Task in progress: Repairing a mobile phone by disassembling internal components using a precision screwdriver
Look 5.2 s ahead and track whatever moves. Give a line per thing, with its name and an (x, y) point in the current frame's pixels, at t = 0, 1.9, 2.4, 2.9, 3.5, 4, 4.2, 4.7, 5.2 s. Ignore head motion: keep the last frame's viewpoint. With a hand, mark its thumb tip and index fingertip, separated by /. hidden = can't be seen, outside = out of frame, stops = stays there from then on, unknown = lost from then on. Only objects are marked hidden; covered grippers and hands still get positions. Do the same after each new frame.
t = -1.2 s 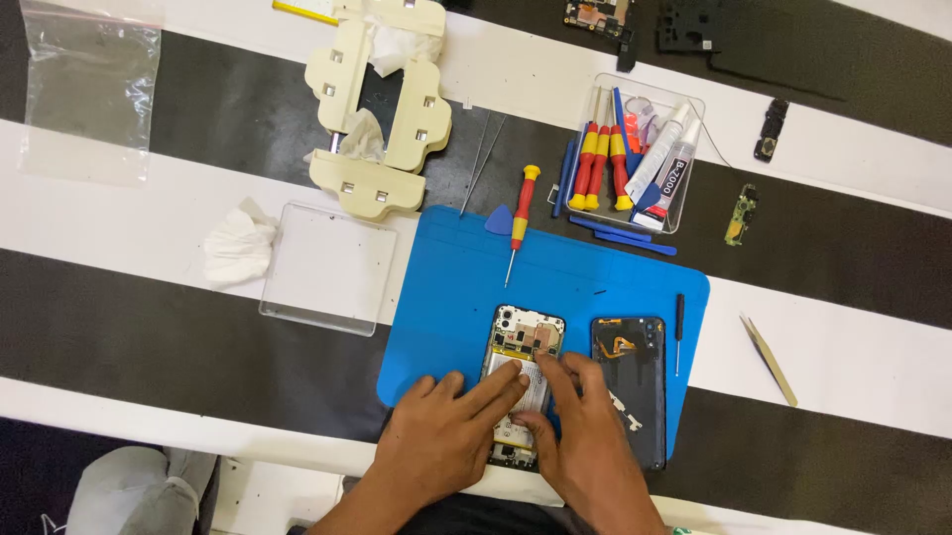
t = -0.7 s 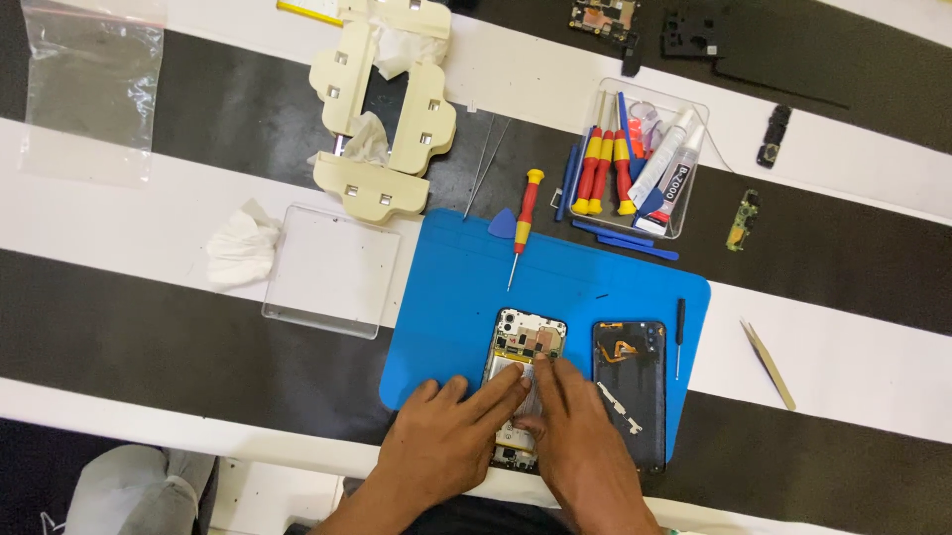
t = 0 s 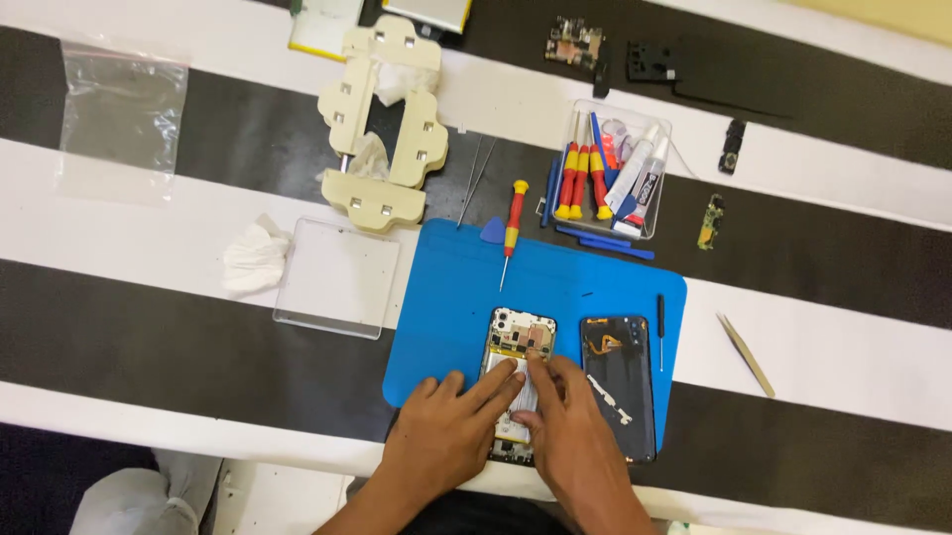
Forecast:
left hand: (491, 411)/(519, 374) (486, 386)/(490, 355) (479, 387)/(486, 355) (477, 393)/(482, 359) (503, 386)/(497, 344) (508, 390)/(508, 344) (507, 386)/(508, 347) (507, 378)/(510, 344) (509, 379)/(517, 343)

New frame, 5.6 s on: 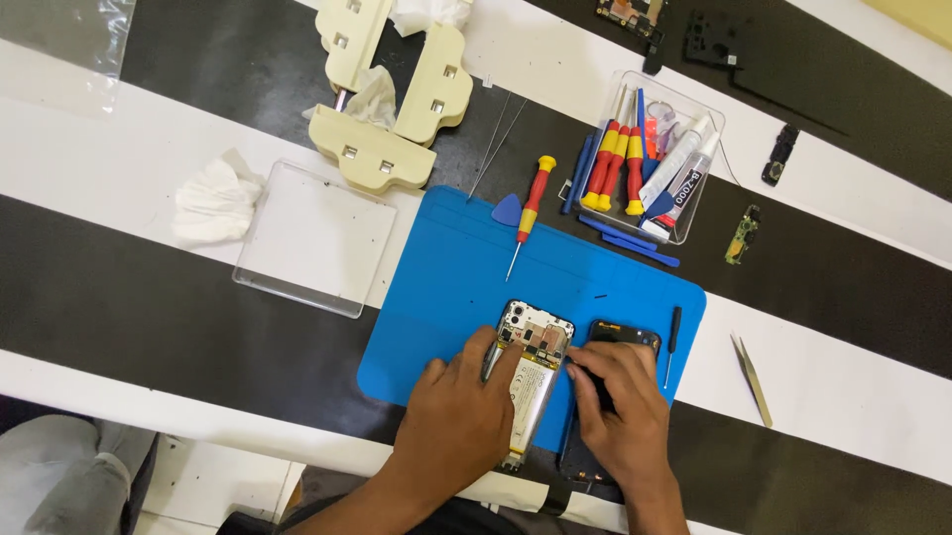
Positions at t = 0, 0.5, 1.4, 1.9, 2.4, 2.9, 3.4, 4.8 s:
right hand: (570, 369)/(569, 352) (570, 379)/(562, 358) (573, 373)/(570, 364) (573, 369)/(570, 354) (573, 374)/(561, 359) (572, 377)/(557, 360) (572, 377)/(559, 356) (563, 394)/(558, 357)

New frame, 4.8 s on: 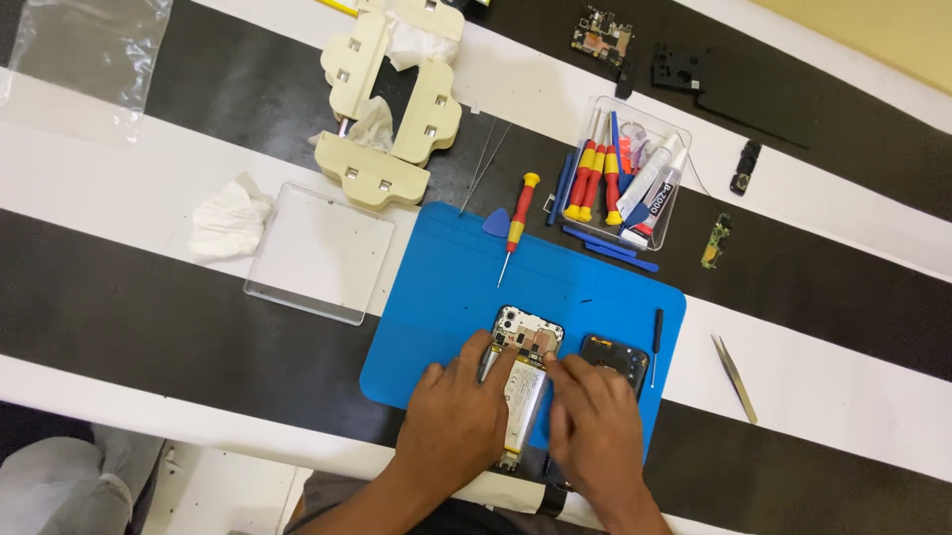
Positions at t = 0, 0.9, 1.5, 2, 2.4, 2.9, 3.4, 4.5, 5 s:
left hand: (497, 386)/(512, 348) (519, 384)/(551, 347) (530, 382)/(554, 344) (524, 386)/(551, 346) (519, 391)/(539, 344) (522, 390)/(549, 354) (525, 385)/(551, 350) (516, 391)/(539, 350) (516, 390)/(546, 350)

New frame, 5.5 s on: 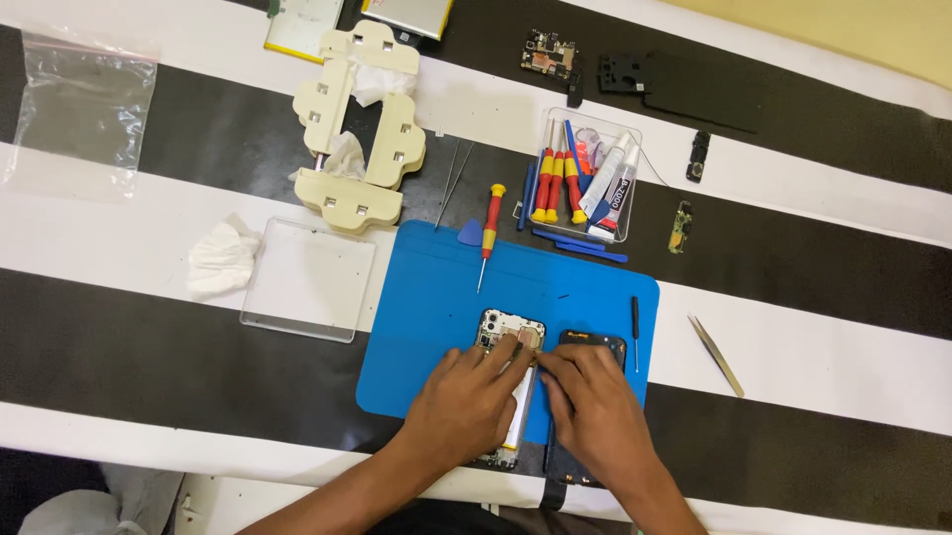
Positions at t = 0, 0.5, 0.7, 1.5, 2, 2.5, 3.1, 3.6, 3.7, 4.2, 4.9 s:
left hand: (503, 386)/(529, 344) (502, 387)/(530, 346) (504, 389)/(530, 344) (507, 390)/(531, 345) (508, 392)/(532, 347) (506, 386)/(534, 350) (497, 382)/(533, 345) (499, 380)/(531, 345) (499, 380)/(531, 344) (497, 378)/(528, 347) (531, 360)/(528, 350)
right hand: (541, 379)/(538, 351) (543, 373)/(539, 351) (544, 378)/(536, 348) (546, 376)/(543, 351) (545, 377)/(540, 350) (552, 379)/(554, 349) (551, 375)/(556, 347) (563, 372)/(561, 349) (555, 368)/(553, 346) (547, 362)/(551, 346) (550, 369)/(553, 359)

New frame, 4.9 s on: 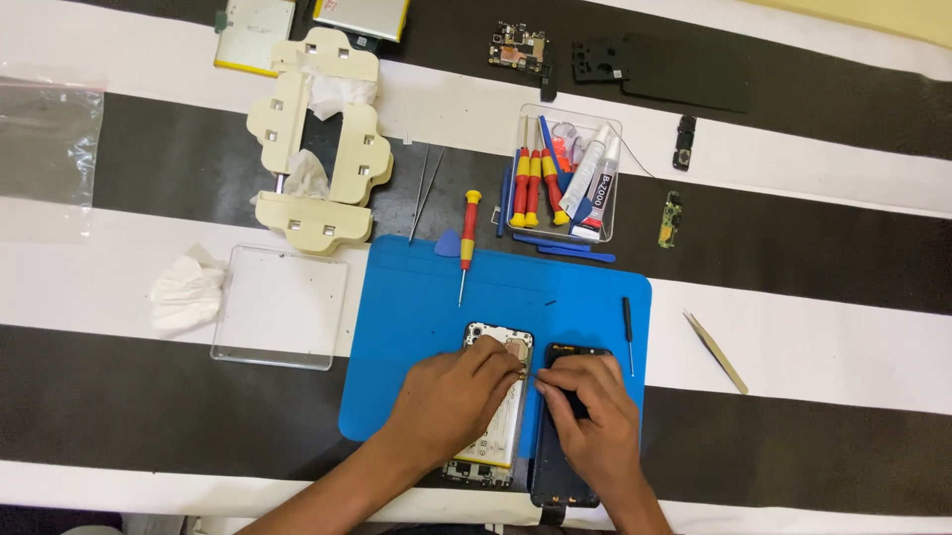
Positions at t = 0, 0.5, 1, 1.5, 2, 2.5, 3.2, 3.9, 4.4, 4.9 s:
left hand: (517, 376)/(514, 365) (515, 370)/(512, 361) (505, 379)/(522, 361) (496, 388)/(520, 366) (496, 390)/(521, 365) (503, 388)/(521, 360) stops

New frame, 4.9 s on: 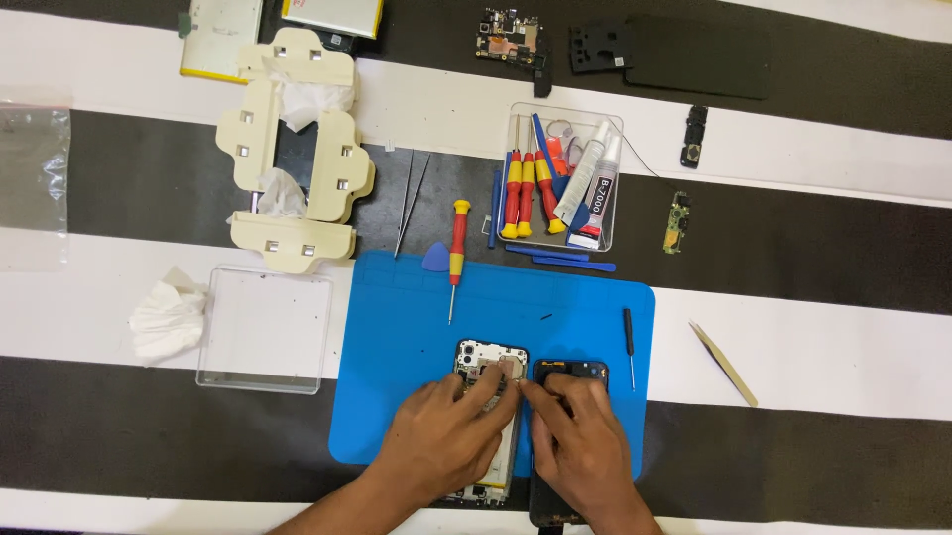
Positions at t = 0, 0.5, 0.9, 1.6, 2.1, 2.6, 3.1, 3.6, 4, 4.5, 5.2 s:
left hand: (498, 414)/(515, 381) (496, 413)/(518, 382) (493, 416)/(519, 382) (490, 425)/(519, 386) (496, 423)/(517, 384) (495, 424)/(520, 383) (492, 419)/(517, 387) (486, 418)/(517, 389) (476, 418)/(515, 385) (483, 410)/(513, 385) (451, 360)/(473, 334)
right hand: (536, 405)/(524, 382) (532, 410)/(531, 385) (531, 410)/(529, 387) (531, 410)/(529, 385) (532, 414)/(523, 384) (551, 406)/(544, 380) (550, 409)/(541, 388) (571, 409)/(562, 393) (687, 451)/(674, 438) (677, 446)/(663, 437) (671, 446)/(659, 438)

